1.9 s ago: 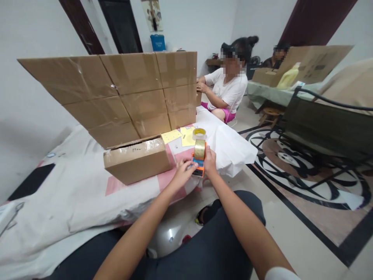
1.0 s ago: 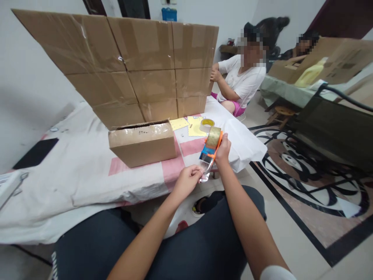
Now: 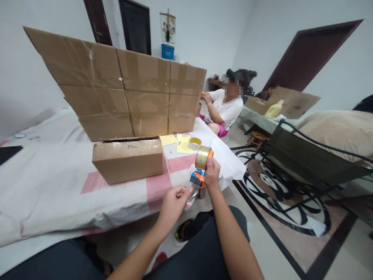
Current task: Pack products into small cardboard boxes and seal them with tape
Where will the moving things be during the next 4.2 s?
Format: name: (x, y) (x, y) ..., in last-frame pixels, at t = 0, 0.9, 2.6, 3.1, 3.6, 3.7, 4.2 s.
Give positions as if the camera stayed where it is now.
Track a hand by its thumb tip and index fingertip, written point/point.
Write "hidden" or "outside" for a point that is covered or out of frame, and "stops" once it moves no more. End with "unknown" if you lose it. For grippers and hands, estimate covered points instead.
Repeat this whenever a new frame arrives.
orange and blue tape dispenser: (201, 166) (200, 171) (197, 173) (195, 176) (196, 172) (196, 162) (193, 159)
left hand: (192, 188)/(188, 200) (192, 190)/(188, 202) (191, 191)/(188, 199) (191, 192)/(189, 199) (190, 203)/(187, 211) (188, 202)/(188, 206) (176, 184)/(172, 173)
right hand: (208, 157)/(205, 166) (206, 160)/(203, 158) (206, 159)/(202, 160) (200, 159)/(196, 164) (201, 152)/(196, 154) (203, 147)/(198, 150) (200, 148)/(204, 149)

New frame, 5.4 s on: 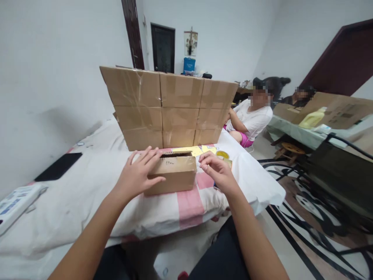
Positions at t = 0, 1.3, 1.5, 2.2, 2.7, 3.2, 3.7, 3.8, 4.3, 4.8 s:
left hand: (164, 175)/(162, 153) (159, 176)/(167, 166) (160, 176)/(168, 167) stops
right hand: (202, 164)/(202, 169) (169, 162)/(168, 158) (169, 163)/(169, 158) (171, 157)/(171, 158) (171, 158)/(172, 159) (171, 159)/(172, 160) (172, 160)/(172, 160) (173, 159)/(173, 160) (175, 158)/(173, 159) (170, 158)/(173, 154)

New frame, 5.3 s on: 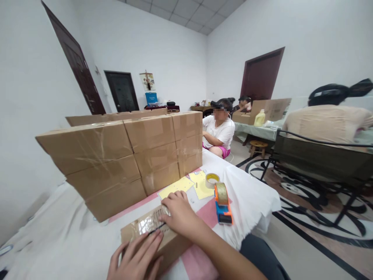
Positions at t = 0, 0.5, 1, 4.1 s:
small cardboard box with printed marks: (157, 237) (159, 232) (160, 228) (159, 227)
left hand: (154, 252)/(161, 235) (164, 242)/(167, 225) (166, 240)/(167, 223) unknown
right hand: (155, 215)/(161, 207) (174, 215)/(171, 200) (188, 236)/(176, 192) (187, 236)/(175, 197)

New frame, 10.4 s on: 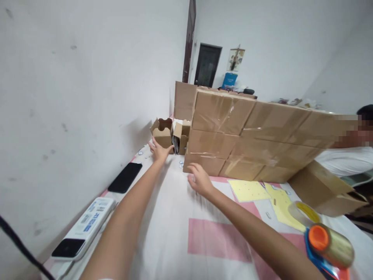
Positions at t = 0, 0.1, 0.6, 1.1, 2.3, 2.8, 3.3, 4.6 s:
small cardboard box with notched flaps: (162, 133) (160, 133) (157, 131) (152, 124) hidden hidden (251, 199) (259, 217)
Super Meal snack pouch: (175, 143) (175, 143) (169, 138) (163, 135) (295, 277) (346, 279) (319, 191) (260, 217)
left hand: (173, 147)/(153, 138) (172, 142)/(152, 135) (166, 144)/(151, 136) (160, 138)/(138, 121) unknown
right hand: (190, 177)/(187, 167) (173, 165)/(171, 154) (164, 148)/(169, 143) (155, 146)/(153, 143) (274, 252)/(276, 243) (338, 266)/(346, 261) (337, 197)/(352, 194) (280, 216)/(278, 224)

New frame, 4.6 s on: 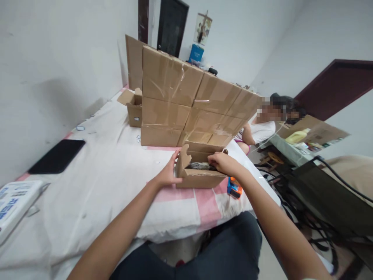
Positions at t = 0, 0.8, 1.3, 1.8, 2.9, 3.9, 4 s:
small cardboard box with notched flaps: (201, 167) (206, 170) (206, 170) (202, 170) (201, 174) (210, 178) (210, 178)
left hand: (184, 180)/(178, 149) (183, 163)/(183, 162) (191, 177)/(194, 168) (193, 177)/(196, 169) (186, 174)/(189, 168) (240, 204)/(251, 203) (238, 208)/(249, 207)

